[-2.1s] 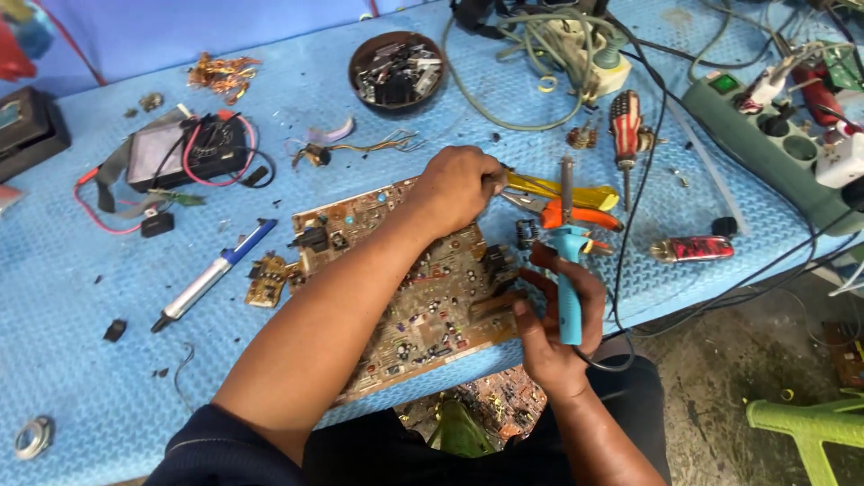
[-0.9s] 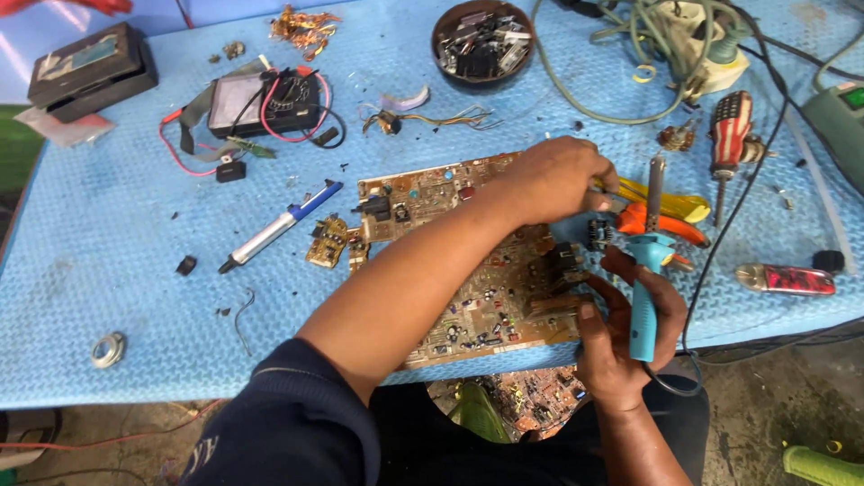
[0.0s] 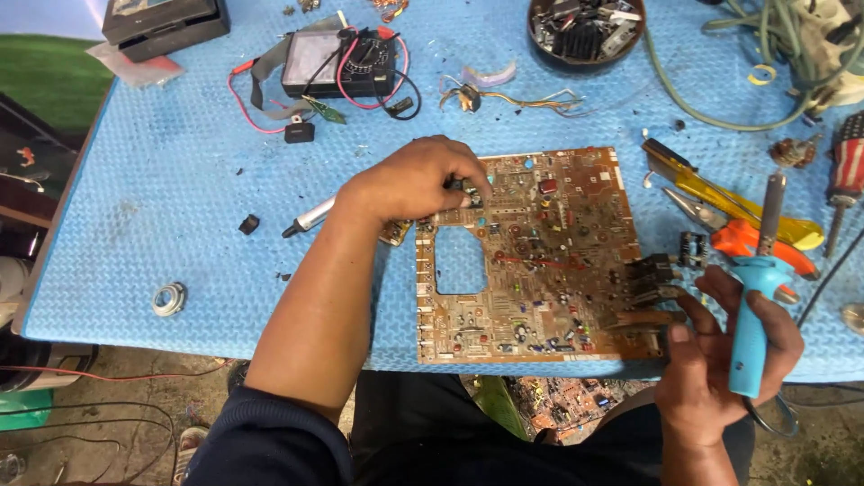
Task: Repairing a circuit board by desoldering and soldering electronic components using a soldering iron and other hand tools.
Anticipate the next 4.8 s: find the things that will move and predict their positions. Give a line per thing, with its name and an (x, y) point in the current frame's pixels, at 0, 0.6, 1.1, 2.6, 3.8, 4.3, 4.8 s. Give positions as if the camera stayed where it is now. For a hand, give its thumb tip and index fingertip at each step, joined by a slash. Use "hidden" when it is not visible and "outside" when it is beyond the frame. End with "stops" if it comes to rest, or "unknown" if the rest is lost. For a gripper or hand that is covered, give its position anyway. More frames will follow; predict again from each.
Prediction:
blue soldering iron: (759, 294) (748, 291) (745, 290) (785, 299) (739, 281) (736, 281) (759, 331)
left hand: (464, 203)/(487, 201) (467, 198)/(477, 197) (471, 164)/(492, 160) (711, 196)/(711, 195) (473, 202)/(479, 197) (468, 186)/(477, 193) (464, 177)/(474, 187)
right hand: (680, 331)/(756, 305) (677, 327)/(749, 304) (678, 326)/(744, 305) (697, 317)/(775, 301) (674, 313)/(739, 294) (678, 310)/(726, 276) (700, 330)/(730, 288)

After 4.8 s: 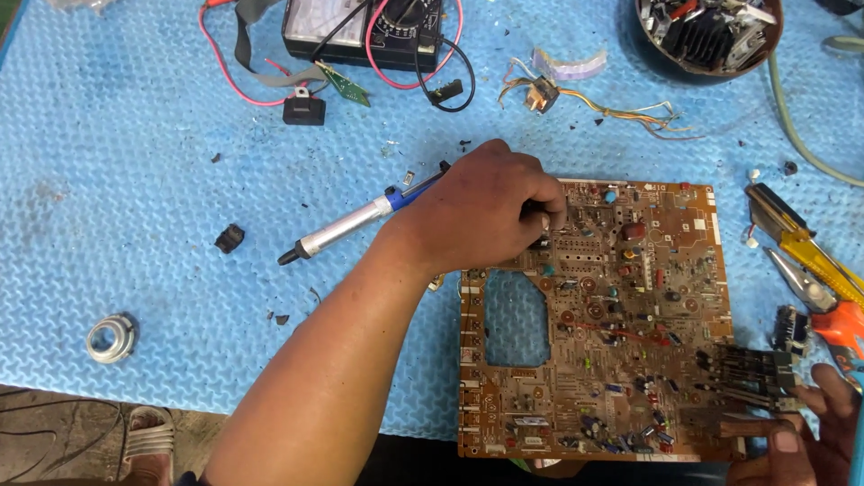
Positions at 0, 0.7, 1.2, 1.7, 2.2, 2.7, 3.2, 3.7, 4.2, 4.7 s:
blue soldering iron: (859, 439) outside outside outside outside outside outside outside outside outside
left hand: (538, 216)/(552, 232) (535, 220)/(549, 228) (544, 227)/(554, 236) (633, 257)/(639, 238) (662, 245)/(659, 234) (652, 267)/(666, 230) (655, 264)/(651, 246) (635, 262)/(657, 241) (635, 261)/(643, 234) (656, 270)/(660, 246)
right hand: (780, 421)/(819, 375) (770, 416)/(815, 374) (792, 424)/outside (774, 437)/outside (783, 447)/outside (796, 459)/outside (792, 459)/outside (799, 472)/outside outside unknown

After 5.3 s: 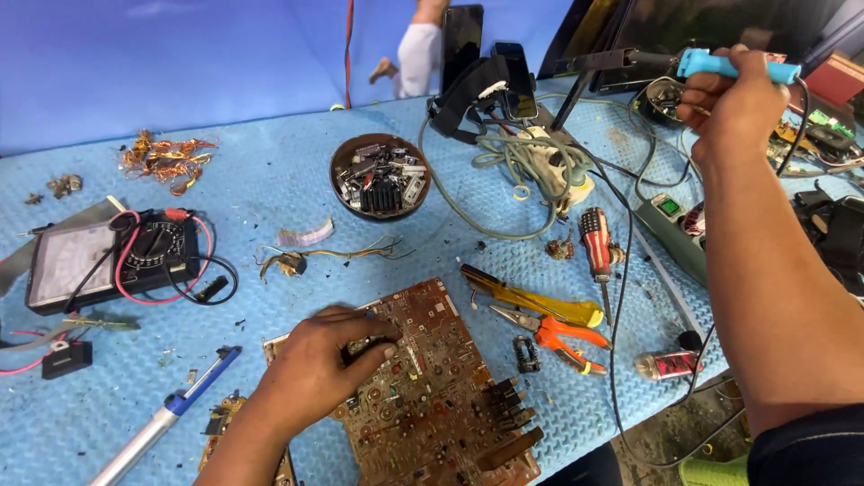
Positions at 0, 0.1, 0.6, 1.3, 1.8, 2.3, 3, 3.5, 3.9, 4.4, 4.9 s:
blue soldering iron: (709, 63) (703, 63) (671, 68) hidden hidden hidden hidden hidden hidden hidden hidden
orange-handled needle-nose pliers: (549, 332) (549, 332) (549, 332) (549, 332) (549, 332) (549, 332) (549, 332) (562, 333) (582, 342) (472, 330) (442, 328)
left hand: (391, 348)/(399, 332) (390, 349)/(399, 333) (380, 351)/(395, 337) (366, 343)/(375, 299) (376, 338)/(382, 320) (379, 339)/(384, 320) (380, 347)/(389, 314) (374, 344)/(388, 315) stops
right hand: (738, 51)/(710, 57) (733, 52)/(705, 57) (677, 63)/(667, 71) (398, 352)/(392, 332) (395, 344)/(395, 330) (397, 345)/(388, 337) (573, 329)/(573, 301) (583, 349)/(577, 314) (579, 356)/(582, 320) (504, 330)/(458, 299) (485, 316)/(424, 310)

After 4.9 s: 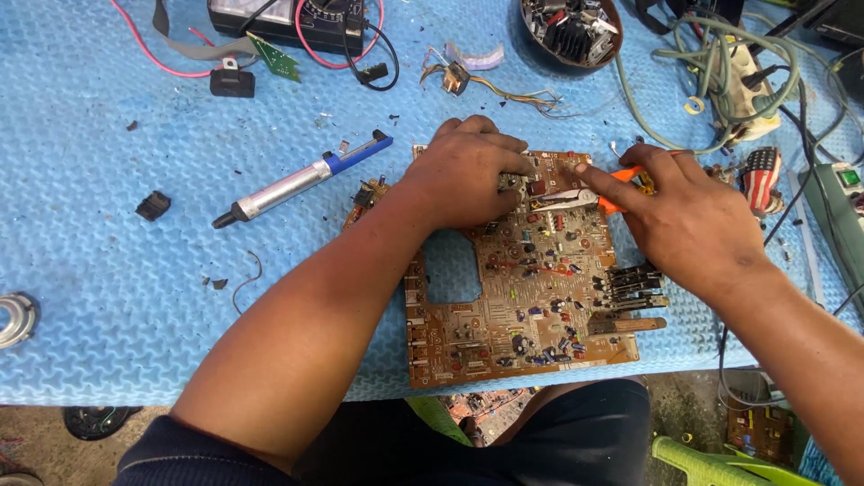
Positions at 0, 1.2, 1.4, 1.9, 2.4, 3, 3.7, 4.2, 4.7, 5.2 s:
orange-handled needle-nose pliers: (610, 193) (600, 204) (599, 208) (603, 200) (605, 198) (607, 192) (613, 196) (698, 198) (745, 287) (664, 215)
left hand: (515, 197)/(532, 176) (513, 191)/(528, 175) (514, 189)/(528, 172) (514, 188)/(527, 173) (513, 187)/(528, 171) (519, 182)/(536, 187) (522, 186)/(539, 184) (523, 200)/(541, 182) (534, 189)/(548, 185) (519, 188)/(536, 179)
right hand: (647, 202)/(588, 173) (620, 227)/(576, 186) (616, 224)/(571, 186) (616, 217)/(571, 186) (617, 217)/(569, 188) (652, 206)/(582, 173) (653, 208)/(603, 169) (696, 217)/(681, 171) (725, 308)/(730, 265) (658, 241)/(642, 194)

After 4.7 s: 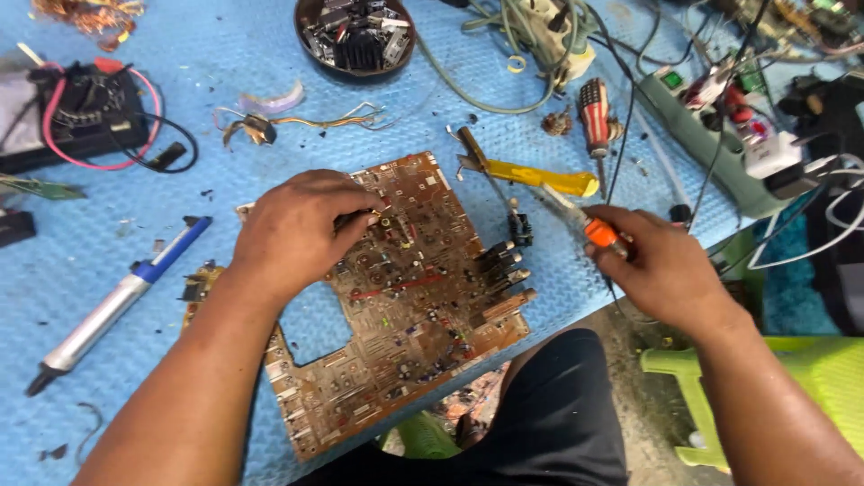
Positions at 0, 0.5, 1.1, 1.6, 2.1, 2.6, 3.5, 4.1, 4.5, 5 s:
orange-handled needle-nose pliers: (598, 231) (496, 198) (451, 204) (442, 194) (446, 200) (439, 192) (574, 227) (591, 254) stops
small copper wire coil: hidden hidden hidden hidden hidden hidden (375, 204) (381, 338) (388, 353) (383, 346)
left hand: (371, 216)/(386, 206) (362, 218)/(376, 202) (364, 217)/(378, 199) (360, 218)/(375, 201) (362, 218)/(377, 200) (355, 215)/(372, 192) (374, 213)/(381, 191) (371, 350)/(385, 326) (374, 355)/(385, 342) (387, 357)/(378, 335)
right hand: (595, 253)/(590, 210) (510, 217)/(479, 179) (466, 221)/(431, 186) (457, 207)/(416, 186) (454, 215)/(423, 193) (429, 221)/(454, 221) (556, 237)/(567, 216) (498, 295)/(504, 269) (406, 354)/(398, 338) (405, 344)/(399, 339)

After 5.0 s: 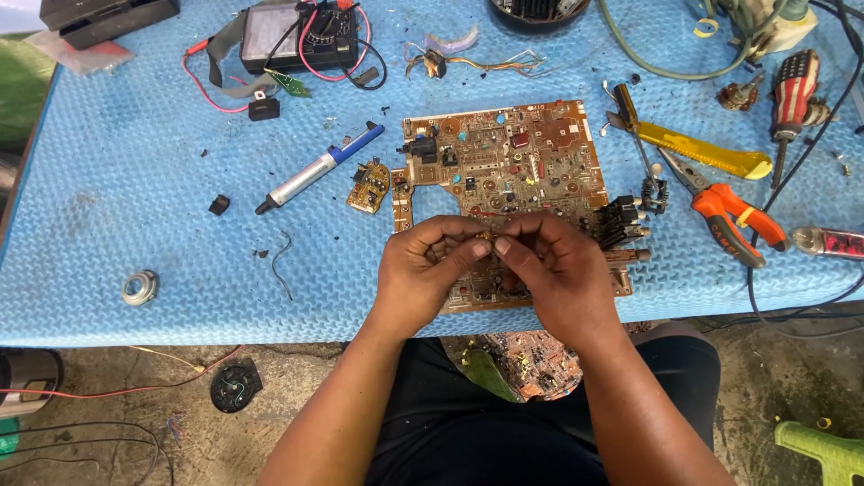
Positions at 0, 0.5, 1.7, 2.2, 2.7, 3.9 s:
small copper wire coil: (487, 239) (487, 252) (474, 247) (476, 247) (476, 248) (465, 236)
left hand: (488, 246)/(486, 227) (490, 260)/(486, 239) (480, 260)/(472, 240) (479, 261)/(471, 245) (479, 260)/(468, 247) (469, 250)/(459, 238)
right hand: (506, 243)/(502, 241) (508, 261)/(496, 266) (571, 253)/(562, 252) (659, 234)/(653, 233) (545, 278)/(550, 251) (592, 196)/(602, 176)

